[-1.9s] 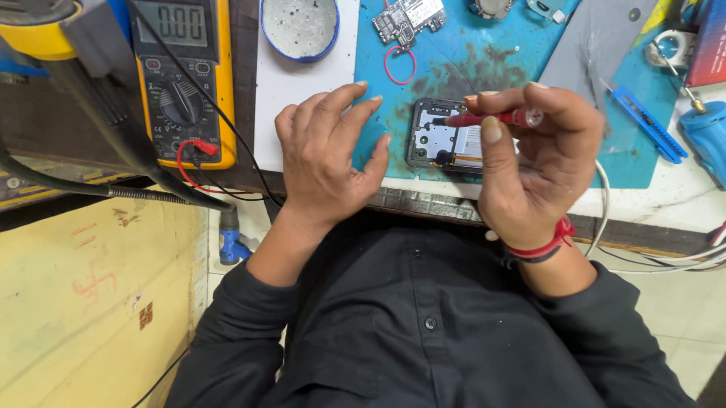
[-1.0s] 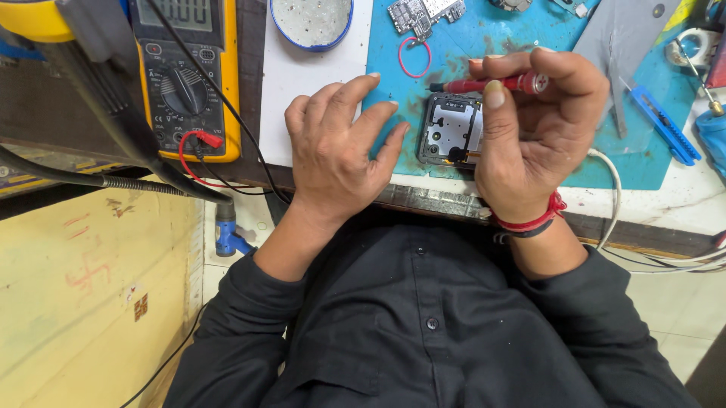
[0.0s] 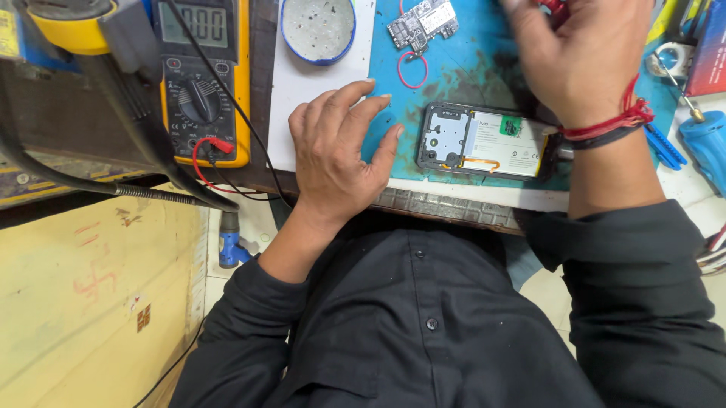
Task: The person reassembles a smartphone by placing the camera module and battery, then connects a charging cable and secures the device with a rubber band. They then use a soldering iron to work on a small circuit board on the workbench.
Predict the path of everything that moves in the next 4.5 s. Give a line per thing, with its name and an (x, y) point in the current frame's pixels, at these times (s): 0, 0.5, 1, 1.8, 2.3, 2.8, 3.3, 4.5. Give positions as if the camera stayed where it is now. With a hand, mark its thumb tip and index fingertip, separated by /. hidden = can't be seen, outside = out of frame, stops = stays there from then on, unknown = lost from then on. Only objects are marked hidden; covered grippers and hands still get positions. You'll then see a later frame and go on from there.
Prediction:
red precision screwdriver: (552, 7) (579, 24) (581, 67) (580, 69) (582, 69) (585, 71) (585, 71) (582, 102)
round magnet covered with screws: (508, 33) (511, 39) (504, 73) (502, 77) (504, 78) (510, 80) (511, 79) (528, 58)
left hand: (396, 131)/(385, 100) (423, 125)/(411, 86) (488, 82)/(485, 39) (475, 51)/(479, 49) (484, 42)/(486, 52) (494, 33)/(483, 56) (482, 28)/(485, 41) (495, 90)/(481, 22)
right hand: (530, 15)/(539, 16) (543, 29)/(532, 31) (536, 61)/(517, 62) (541, 62)/(515, 65) (543, 65)/(519, 62) (547, 67)/(521, 72) (548, 67)/(521, 74) (543, 74)/(557, 52)

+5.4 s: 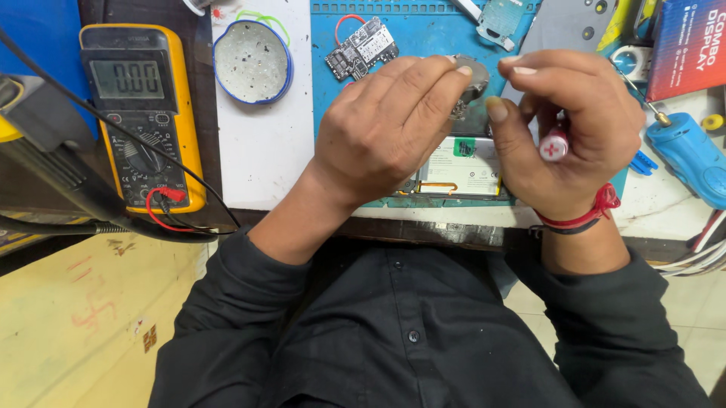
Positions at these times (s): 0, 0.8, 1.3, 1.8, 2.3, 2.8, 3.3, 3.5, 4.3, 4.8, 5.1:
red precision screwdriver: (556, 143) (519, 86) (608, 66) (533, 79) (501, 131) (486, 160) (455, 173) (449, 169) (403, 188) hidden hidden
round magnet covered with screws: (467, 84) (457, 23) (436, 34) stops
left hand: (443, 104)/(455, 64) (463, 43)/(443, 8) (401, 124)/(395, 113) (409, 157)/(403, 140) (415, 156)/(406, 144) (415, 157)/(406, 150) (411, 157)/(404, 153) (413, 158)/(405, 145) (429, 193)/(366, 116) (403, 184)/(368, 107) (413, 177)/(368, 101)
right hand: (493, 102)/(521, 74) (490, 77)/(502, 81) (576, 65)/(617, 31) (541, 72)/(591, 61) (526, 133)/(575, 109) (500, 161)/(545, 159) (464, 176)/(496, 169) (459, 173)/(475, 150) (417, 182)/(409, 168) (404, 211)/(402, 197) (420, 177)/(433, 165)

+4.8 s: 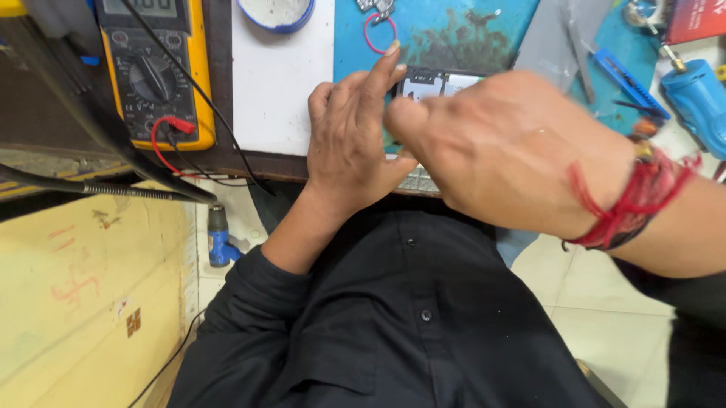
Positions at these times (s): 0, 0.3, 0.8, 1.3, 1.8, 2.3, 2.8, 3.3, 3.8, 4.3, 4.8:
Vivo smartphone: (442, 86) (442, 86) (442, 86) (442, 86) (461, 132) (443, 107) (425, 112) (451, 89) (436, 94) (406, 108) (414, 124)
phone back cover: (558, 40) (558, 40) (558, 40) (558, 40) (558, 40) (558, 40) (558, 40) (558, 40) (499, 72) (454, 97) (408, 125)
white charging cable: (591, 173) (591, 173) (591, 173) (591, 173) (533, 198) (488, 218) (473, 223) (510, 228) (503, 234) (510, 220) (494, 230)
left hand: (414, 144)/(388, 48) (424, 137)/(388, 43) (425, 140)/(384, 44) (417, 159)/(412, 61) (398, 170)/(378, 100) (355, 68)/(479, 87) (328, 76)/(455, 100) (435, 115)/(434, 66) (407, 112)/(412, 64) (344, 105)/(423, 50) (417, 131)/(445, 61)
right hand: (426, 152)/(425, 135) (438, 125)/(452, 113) (413, 120)/(422, 95) (611, 51)/(623, 18) (478, 152)/(480, 122) (467, 164)/(456, 147) (451, 185)/(437, 168) (489, 123)/(506, 98) (663, 31)/(673, 13) (516, 170)/(521, 153) (469, 180)/(469, 169)

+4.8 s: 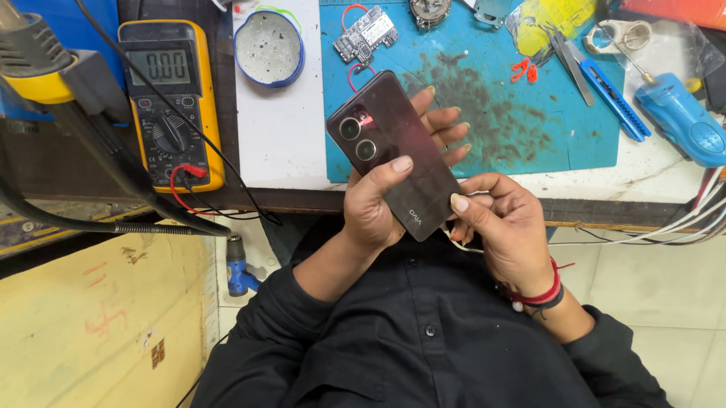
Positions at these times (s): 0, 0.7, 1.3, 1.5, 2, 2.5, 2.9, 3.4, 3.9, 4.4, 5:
Vivo smartphone: (392, 158) (384, 154) (388, 153) (383, 153) (376, 152) (376, 164) (376, 163) (378, 159) (380, 157) (377, 158) (383, 158)
phone back cover: (396, 155) (385, 154) (388, 153) (383, 153) (376, 151) (384, 152) (415, 131) (411, 140) (382, 156) (377, 158) (383, 158)
white charging cable: (465, 248) (462, 259) (452, 222) (448, 221) (451, 220) (457, 235) (462, 246) (454, 244) hidden hidden hidden
left hand: (403, 161)/(426, 96) (392, 161)/(425, 113) (413, 152)/(417, 94) (403, 145)/(407, 95) (351, 128)/(391, 94) (327, 138)/(389, 94) (415, 145)/(410, 124) (434, 154)/(422, 128) (325, 147)/(403, 110) (312, 148)/(405, 110) (372, 136)/(419, 113)
right hand: (463, 200)/(463, 190) (462, 201)/(458, 188) (423, 226)/(428, 173) (419, 224)/(443, 155) (414, 225)/(436, 167) (440, 219)/(443, 182) (482, 181)/(474, 166) (466, 189)/(460, 173) (417, 245)/(420, 202) (414, 241)/(412, 208) (423, 231)/(471, 164)

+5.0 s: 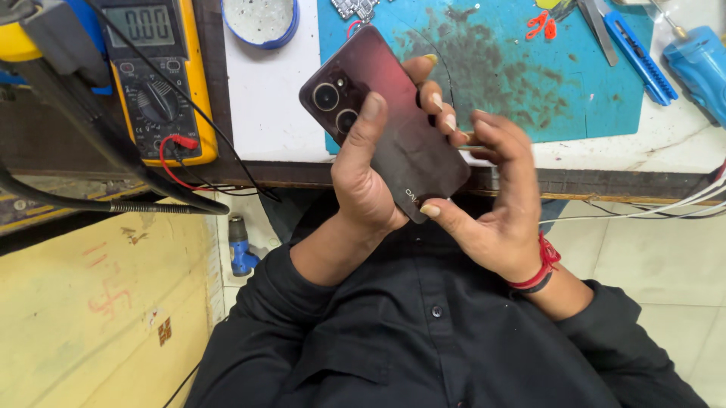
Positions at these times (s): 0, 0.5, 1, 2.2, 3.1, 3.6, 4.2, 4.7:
Vivo smartphone: (385, 125) (396, 129) (391, 141) (436, 161) (459, 106) (432, 111) (405, 116) (442, 133)
phone back cover: (385, 125) (396, 129) (391, 141) (434, 164) (459, 106) hidden hidden hidden
white charging cable: hidden hidden (469, 243) hidden hidden (480, 224) (475, 234) (479, 240)
orange rubber band: (538, 25) (538, 25) (538, 25) (538, 25) (538, 25) (538, 25) (538, 25) (532, 55)
left hand: (373, 102)/(424, 77) (406, 115)/(437, 89) (390, 119)/(435, 92) (395, 107)/(406, 101) (494, 202)/(500, 176) (427, 125)/(430, 112) (414, 120)/(433, 99) (447, 143)/(466, 127)
right hand: (428, 207)/(480, 133) (408, 205)/(465, 111) (464, 188)/(451, 177) (475, 194)/(478, 175) (511, 163)/(487, 151) (517, 171)/(475, 152) (528, 61)/(535, 37) (496, 97)/(503, 87)

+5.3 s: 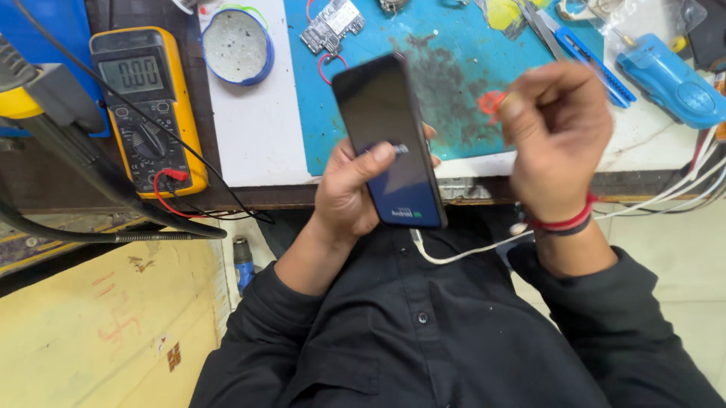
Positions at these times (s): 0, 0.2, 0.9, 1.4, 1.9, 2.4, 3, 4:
Vivo smartphone: (389, 141) (395, 145) (395, 170) (396, 167) (417, 160) (447, 164) (354, 36) (380, 63)
white charging cable: (448, 260) (453, 257) (442, 270) (445, 271) (454, 260) (468, 228) (515, 129) (507, 152)
orange rubber band: (490, 102) (476, 114) (448, 146) (493, 140) (540, 106) (478, 136) (506, 77) (439, 72)
orange rubber band: (495, 116) (481, 134) (509, 101) stops
left hand: (390, 146)/(417, 125) (395, 156)/(420, 115) (390, 173)/(424, 157) (393, 169)/(424, 152) (422, 169)/(443, 153) (439, 191)/(451, 171) (338, 39)/(343, 13) (384, 87)/(377, 79)
right hand: (496, 100)/(515, 83) (491, 109)/(515, 93) (468, 139)/(460, 129) (559, 119)/(545, 150) (520, 134)/(536, 31) (458, 171)/(462, 111) (688, 206)/(699, 231) (597, 155)/(544, 88)

